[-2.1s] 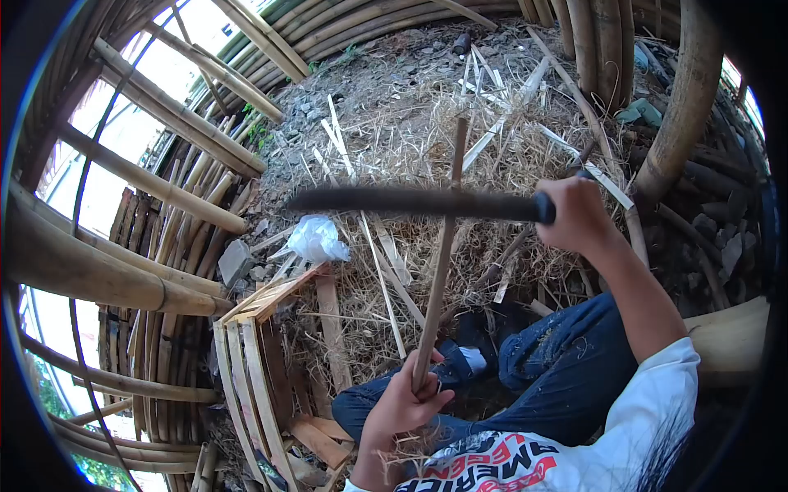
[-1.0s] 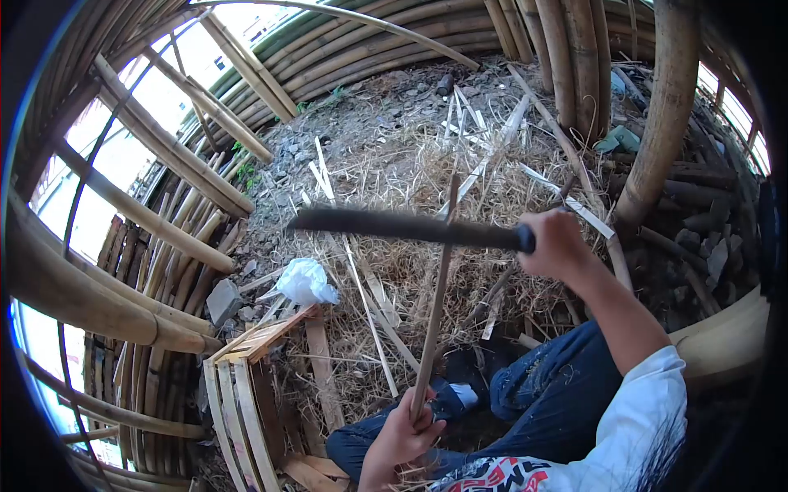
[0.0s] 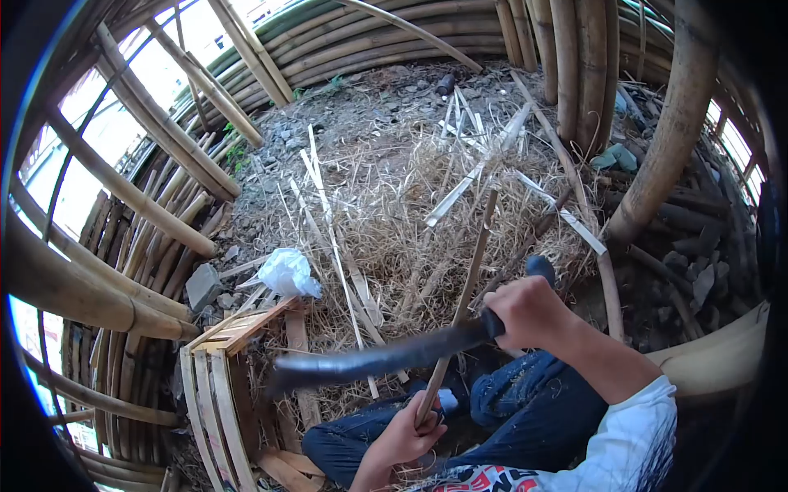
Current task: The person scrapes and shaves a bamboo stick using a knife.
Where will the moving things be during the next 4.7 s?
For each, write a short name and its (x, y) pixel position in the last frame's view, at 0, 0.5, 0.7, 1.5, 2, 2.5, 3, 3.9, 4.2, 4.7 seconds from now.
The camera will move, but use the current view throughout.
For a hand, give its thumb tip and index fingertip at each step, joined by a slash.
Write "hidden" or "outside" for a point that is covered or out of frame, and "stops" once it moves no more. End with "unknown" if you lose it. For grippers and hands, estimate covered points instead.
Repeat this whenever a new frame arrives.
machete with dark handle: (412, 352) (422, 335) (434, 239) (414, 344) (409, 338) (425, 328) (426, 349) (438, 266) (428, 299) (428, 285)
flat bamboo stick: (462, 307) (446, 306) (444, 310) (441, 310) (445, 308) (454, 305) (447, 303) (453, 309) (457, 313) (477, 321)
left hand: (446, 429)/(440, 407) (439, 433)/(430, 412) (449, 432)/(438, 411) (444, 431)/(433, 408) (452, 439)/(441, 411) (454, 414)/(449, 396) (452, 405)/(433, 392) (457, 412)/(441, 406) (457, 419)/(436, 411) (461, 427)/(445, 419)
right hand: (497, 313)/(499, 306) (507, 296)/(512, 281) (515, 285)/(520, 274) (493, 320)/(494, 303) (499, 327)/(499, 309) (511, 315)/(513, 299) (506, 323)/(500, 309) (520, 298)/(522, 286) (520, 301)/(522, 292) (525, 301)/(529, 293)

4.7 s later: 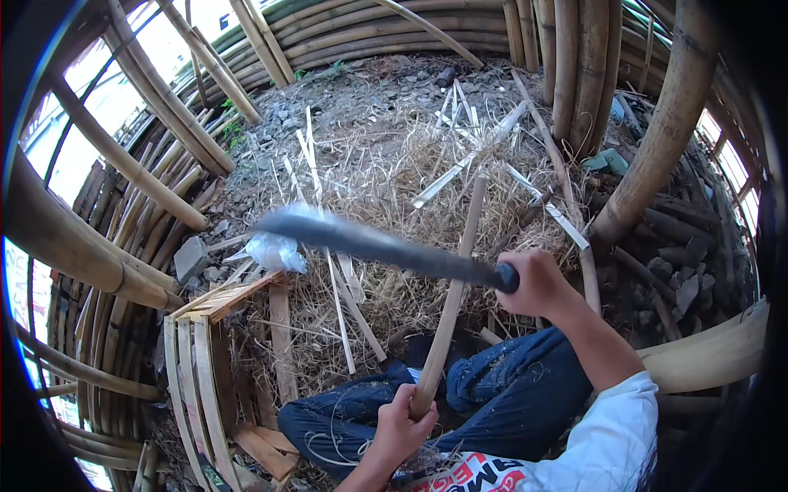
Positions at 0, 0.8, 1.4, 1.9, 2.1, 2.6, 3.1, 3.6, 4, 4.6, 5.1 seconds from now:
machete with dark handle: (409, 255) (428, 221) (426, 215) (420, 225) (412, 270) (455, 180) (465, 224) (505, 165) (405, 231) (402, 225) (395, 223)
flat bamboo stick: (454, 295) (442, 300) (441, 307) (446, 308) (447, 314) (439, 311) (414, 289) (403, 285) (389, 299) (379, 309) (376, 302)
left hand: (434, 401)/(418, 391) (426, 409)/(412, 398) (427, 409)/(414, 400) (429, 411)/(413, 404) (428, 414)/(415, 402) (429, 415)/(415, 407) (416, 388)/(404, 380) (404, 373)/(397, 367) (397, 381)/(387, 372) (380, 383)/(369, 387) (375, 381)/(367, 384)
right hand: (502, 278)/(506, 270) (508, 269)/(508, 260) (507, 257)/(509, 250) (506, 250)/(510, 244) (503, 266)/(503, 260) (512, 247)/(515, 243) (513, 260)/(518, 253) (511, 231)/(516, 237) (472, 302)/(480, 292) (449, 300)/(459, 286) (453, 286)/(460, 282)

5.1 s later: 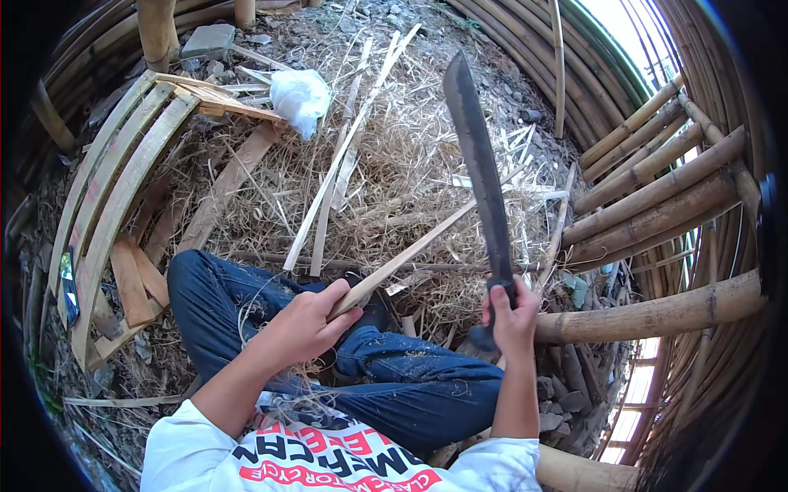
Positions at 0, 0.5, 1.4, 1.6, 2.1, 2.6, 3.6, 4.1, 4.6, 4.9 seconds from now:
machete with dark handle: (489, 197) (492, 201) (535, 211) (523, 224) (530, 230) (500, 233) (485, 239) (513, 205) (407, 249) (486, 210)
flat bamboo stick: (425, 242) (429, 251) (437, 266) (444, 258) (440, 263) (443, 254) (441, 251) (447, 245) (449, 272) (436, 276)
left hand: (359, 313)/(343, 308) (363, 311)/(345, 304) (373, 327)/(353, 321) (377, 325)/(356, 318) (377, 323)/(357, 315) (377, 320)/(356, 309) (379, 316)/(361, 307) (385, 309)/(367, 300) (383, 332)/(365, 323) (370, 337)/(355, 326)
right hand: (491, 284)/(489, 284) (485, 289)/(494, 284) (538, 284)/(510, 284) (530, 284)/(502, 288) (537, 283)/(506, 288) (518, 284)/(491, 292) (506, 281)/(474, 295) (483, 296)/(495, 288) (475, 309)/(482, 292) (512, 295)/(522, 280)

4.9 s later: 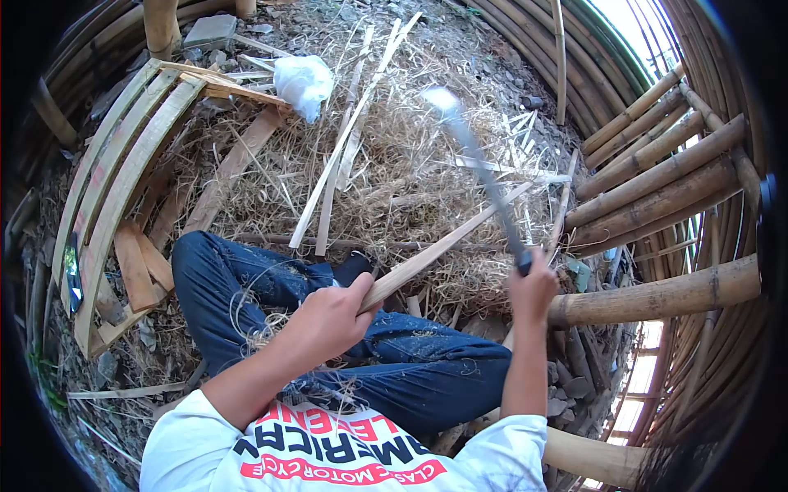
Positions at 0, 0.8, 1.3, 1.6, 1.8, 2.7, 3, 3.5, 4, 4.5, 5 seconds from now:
machete with dark handle: (490, 184) (560, 188) (456, 205) (421, 221) (433, 217) (432, 220) (435, 196) (478, 186) (470, 194) (464, 209) (455, 201)
flat bamboo stick: (443, 244) (450, 213) (445, 234) (450, 225) (457, 223) (450, 222) (453, 215) (449, 227) (453, 231) (453, 223) (440, 216)
left hand: (378, 306)/(362, 295) (395, 280)/(373, 279) (389, 289)/(369, 285) (392, 284)/(374, 283) (397, 279)/(381, 277) (391, 283)/(373, 280) (394, 281)/(378, 277) (390, 289)/(372, 285) (394, 289)/(381, 290) (395, 282)/(379, 282) (382, 275)/(363, 271)
right hand: (517, 268)/(527, 254) (516, 259)/(520, 260) (492, 267)/(502, 260) (472, 278)/(485, 264) (480, 275)/(493, 262) (482, 275)/(491, 268) (479, 273)/(490, 263) (512, 263)/(519, 258) (501, 270)/(511, 265) (508, 267)/(518, 262) (493, 266)/(504, 258)

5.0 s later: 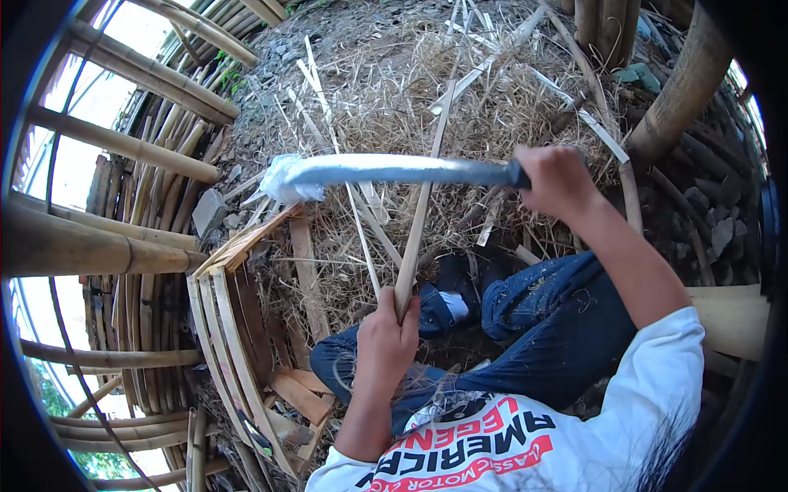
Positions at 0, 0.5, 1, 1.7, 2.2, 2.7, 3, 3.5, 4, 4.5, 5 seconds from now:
machete with dark handle: (431, 170) (424, 210) (418, 205) (439, 174) (458, 139) (538, 131) (551, 82) (452, 73) (428, 218) (424, 214) (432, 198)
flat bamboo stick: (422, 203) (430, 192) (437, 206) (441, 224) (444, 224) (462, 202) (440, 186) (459, 175) (465, 166) (475, 164) hidden
left hand: (413, 299)/(399, 306) (419, 292)/(403, 300) (426, 308)/(416, 314) (436, 333)/(416, 339) (443, 337)/(420, 340) (434, 322)/(426, 332) (435, 318)/(425, 318) (455, 324)/(430, 307) (466, 314)/(447, 291) (487, 294)/(460, 288) unknown
right hand: (525, 184)/(526, 168) (513, 205)/(514, 183) (518, 197)/(517, 182) (532, 173)/(534, 157) (551, 154)/(553, 141) (592, 157)/(593, 148) (600, 143)/(605, 135) (566, 142)/(577, 134) (522, 209)/(527, 193) (520, 211)/(527, 196) (527, 200)/(536, 183)

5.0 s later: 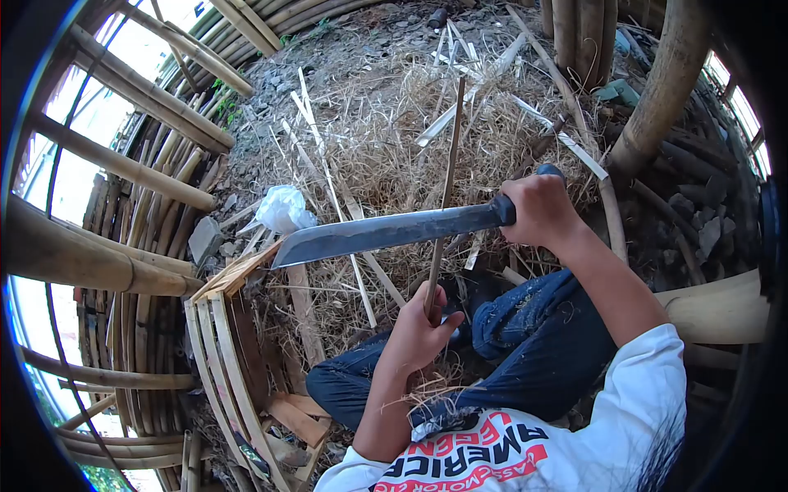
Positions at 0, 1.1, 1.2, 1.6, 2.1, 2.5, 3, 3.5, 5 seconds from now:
machete with dark handle: (419, 225) (403, 229) (408, 232) (418, 196) (436, 183) (437, 184) (458, 158) (424, 187) (468, 125)
flat bamboo stick: hidden (412, 228) (420, 227) (435, 229) (446, 229) (446, 233) (454, 243) (444, 245) (459, 251)
right hand: (506, 222)/(513, 206) (494, 230)/(501, 220) (495, 221)/(501, 209) (510, 207)/(516, 201) (523, 190)/(528, 186) (523, 188)/(529, 182) (538, 173)/(541, 171) (516, 195)/(520, 190) (535, 177)/(543, 176)

